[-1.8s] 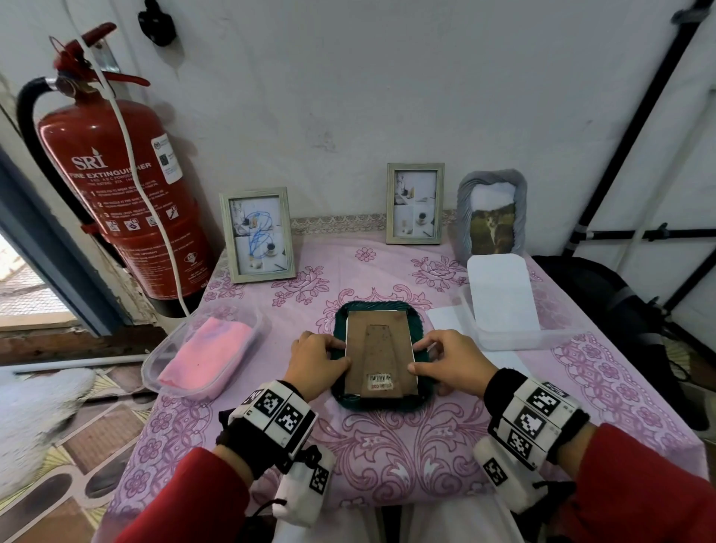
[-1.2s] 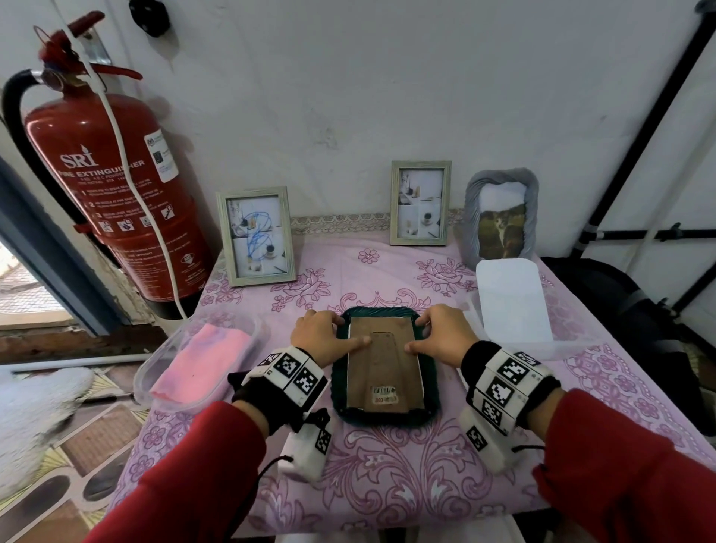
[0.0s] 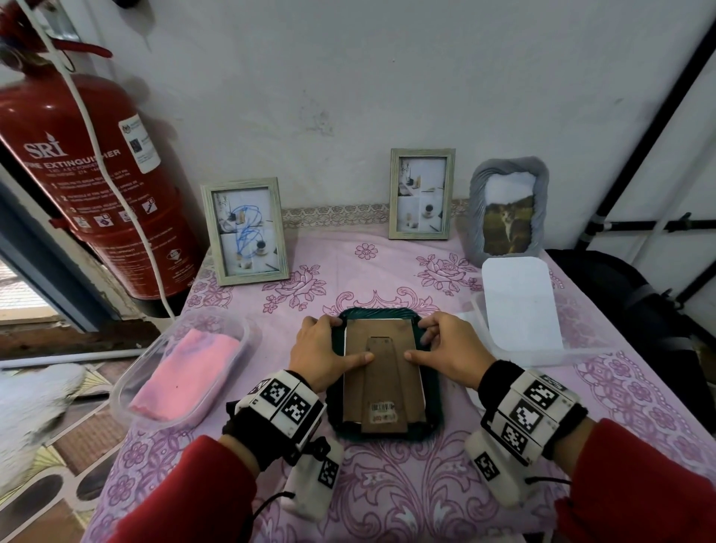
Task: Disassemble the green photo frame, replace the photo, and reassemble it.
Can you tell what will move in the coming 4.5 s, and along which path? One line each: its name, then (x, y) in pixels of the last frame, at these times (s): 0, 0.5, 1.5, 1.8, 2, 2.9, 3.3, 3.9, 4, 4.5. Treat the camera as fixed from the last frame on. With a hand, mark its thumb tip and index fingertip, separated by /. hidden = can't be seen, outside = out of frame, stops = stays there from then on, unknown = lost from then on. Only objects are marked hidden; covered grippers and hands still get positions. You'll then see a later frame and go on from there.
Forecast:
left hand: (369, 355)/(339, 320) (370, 355)/(341, 321) (369, 356)/(345, 311) (369, 355)/(351, 316) (368, 355)/(351, 316) (373, 426)/(337, 408) (370, 427)/(336, 417) (369, 429)/(340, 416) (370, 426)/(340, 409) (371, 428)/(335, 421)
right hand: (402, 353)/(418, 322) (403, 353)/(413, 321) (403, 353)/(404, 310) (404, 353)/(404, 314) (404, 354)/(403, 315) (422, 420)/(417, 398) (426, 426)/(419, 400) (430, 428)/(424, 414) stops

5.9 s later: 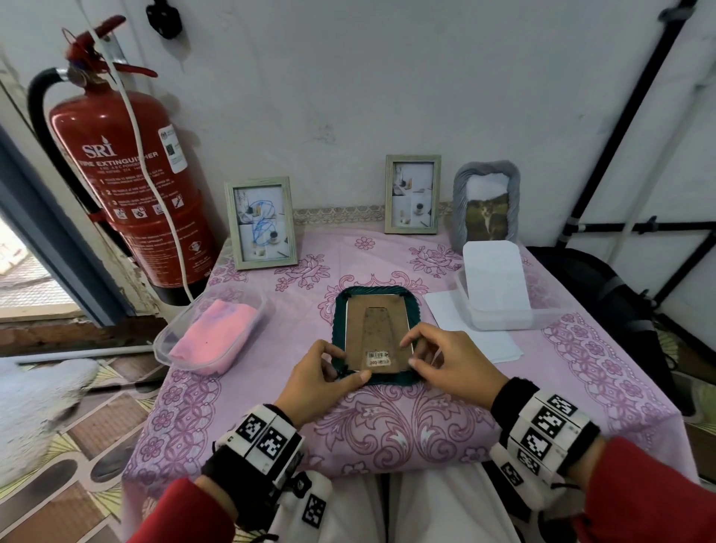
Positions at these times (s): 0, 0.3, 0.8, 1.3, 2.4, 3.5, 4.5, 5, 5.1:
dark green photo frame: (377, 334) (378, 334) (383, 304) (387, 239) (353, 311) (355, 332) stops
pink cloth: (214, 333) (214, 333) (214, 333) (214, 333) (214, 333) (214, 333) (273, 263) (358, 320) (355, 319)
left hand: (367, 371)/(343, 357) (330, 346)/(328, 346) (344, 326)/(344, 317) (383, 303)/(385, 282) (327, 296)/(312, 264) (232, 320)/(244, 301) (286, 268)/(285, 245) (356, 324)/(362, 310) (356, 327)/(357, 300)
right hand: (413, 362)/(402, 350) (402, 330)/(391, 327) (378, 316)/(369, 296) (386, 244)/(391, 237) (378, 307)/(390, 274) (376, 326)/(387, 295) (377, 326)/(387, 296) (387, 324)/(387, 297) (389, 320)/(389, 297)

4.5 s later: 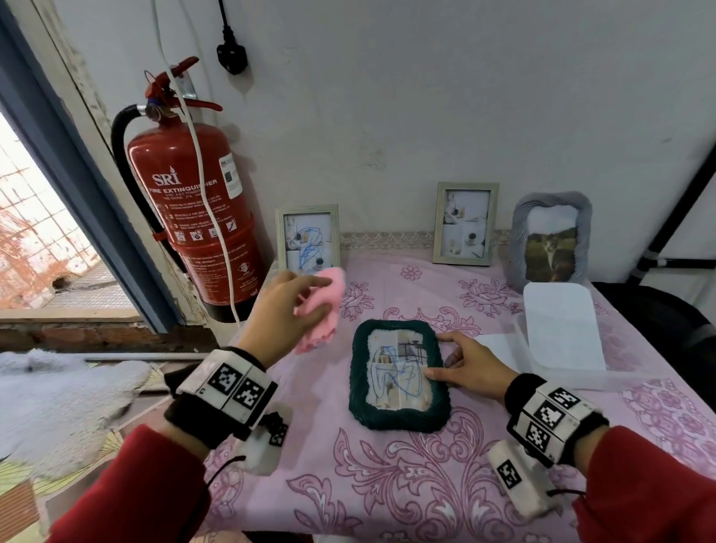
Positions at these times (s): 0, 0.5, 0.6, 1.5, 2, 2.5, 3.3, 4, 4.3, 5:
pink cloth: (320, 306) (404, 367) (402, 368) (400, 393) (379, 372) (403, 344) (405, 364) (402, 378) (401, 344) (414, 349)
left hand: (331, 305)/(332, 281) (401, 368)/(407, 351) (400, 371)/(402, 340) (376, 416)/(374, 335) stops
right hand: (423, 370)/(434, 335) (434, 369)/(434, 337) (437, 365)/(436, 337) (401, 396)/(395, 402) (385, 375)/(377, 376) (411, 354)/(397, 346) (415, 380)/(403, 380) (419, 391)/(404, 394) (413, 351)/(407, 351) (428, 357)/(412, 349)

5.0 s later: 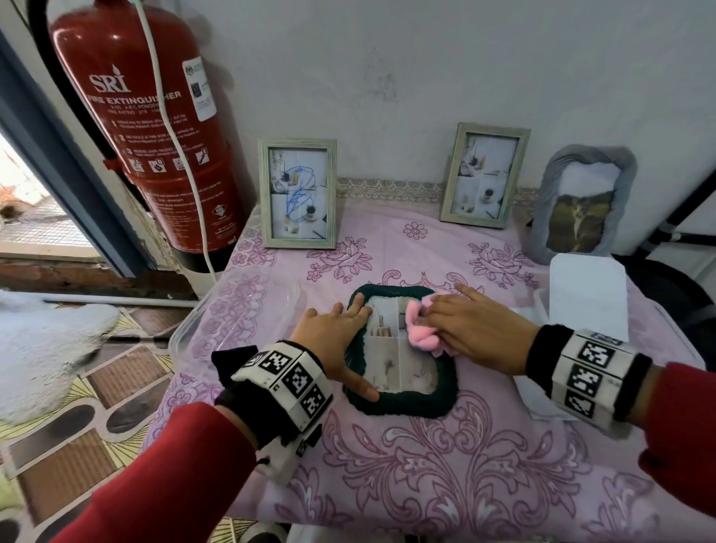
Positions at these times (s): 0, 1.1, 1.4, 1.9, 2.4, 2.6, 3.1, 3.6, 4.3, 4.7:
pink cloth: (423, 326) (404, 360) (430, 344) (405, 368) (439, 342) (433, 324) (436, 344) (383, 356) (432, 324) (419, 327)
right hand: (434, 332)/(415, 320) (410, 364)/(387, 353) (443, 351)/(423, 345) (417, 385)/(394, 379) (465, 355)/(453, 347) (448, 336)/(427, 335) (454, 363)/(435, 359) (393, 368)/(375, 366) (450, 334)/(435, 331) (420, 341)/(405, 313)

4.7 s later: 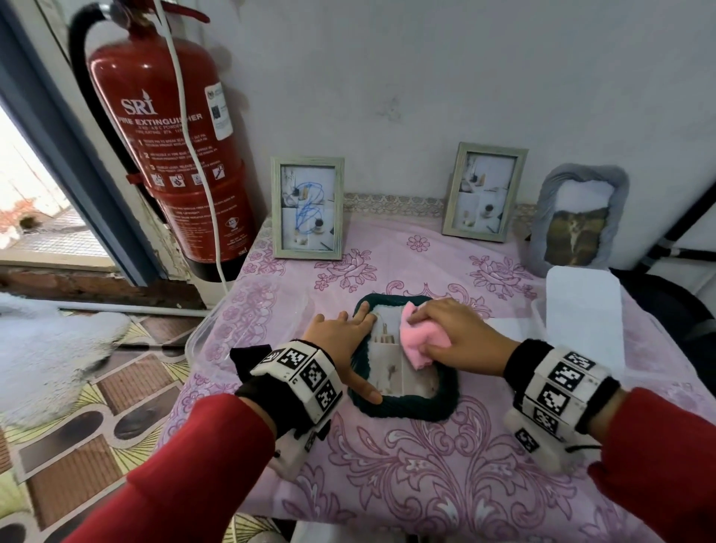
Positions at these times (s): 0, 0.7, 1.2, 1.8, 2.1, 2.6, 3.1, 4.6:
pink cloth: (421, 335) (427, 333) (428, 328) (391, 313) (309, 294) (258, 325) (261, 336) (254, 336)
left hand: (376, 401)/(377, 309) (395, 322)/(395, 301) (404, 326)/(410, 292) (379, 310)/(380, 280) (298, 289)/(308, 256) (246, 314)/(268, 286) (267, 329)/(278, 303) (376, 348)/(347, 316)
right hand: (422, 348)/(408, 321) (442, 319)/(450, 301) (434, 315)/(448, 288) (421, 309)/(421, 271) (433, 335)/(426, 312) (431, 356)/(427, 321) (432, 357)/(428, 322) (435, 359)/(441, 317)

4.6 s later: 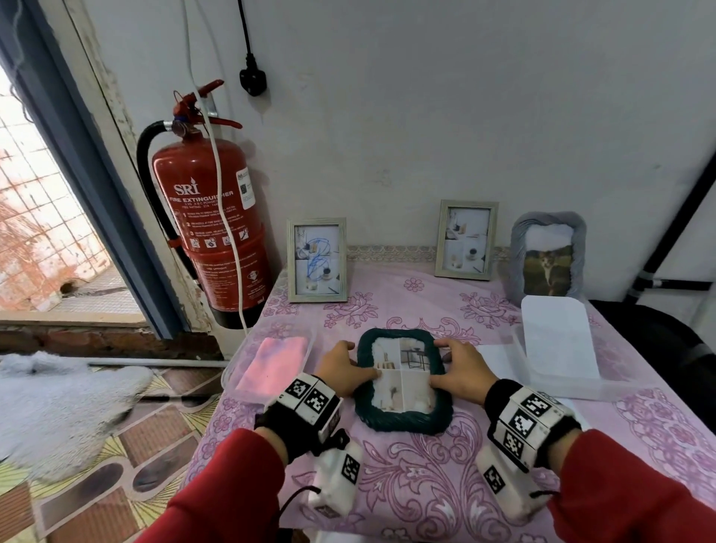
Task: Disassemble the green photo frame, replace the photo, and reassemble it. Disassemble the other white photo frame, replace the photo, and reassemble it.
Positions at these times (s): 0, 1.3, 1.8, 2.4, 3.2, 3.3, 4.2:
dark green photo frame: (402, 378) (407, 250) (398, 235) (393, 245) (390, 239) stops
left hand: (378, 372)/(352, 347) (374, 232)/(372, 223) (370, 223)/(369, 214) (364, 230)/(360, 216) (365, 232)/(360, 204) (337, 232)/(332, 208) (289, 258)/(283, 244)
right hand: (430, 381)/(434, 345) (436, 243)/(442, 216) (423, 234)/(429, 210) (416, 244)/(425, 222) (409, 237)/(410, 216) (390, 236)/(384, 225) (340, 252)/(347, 232)

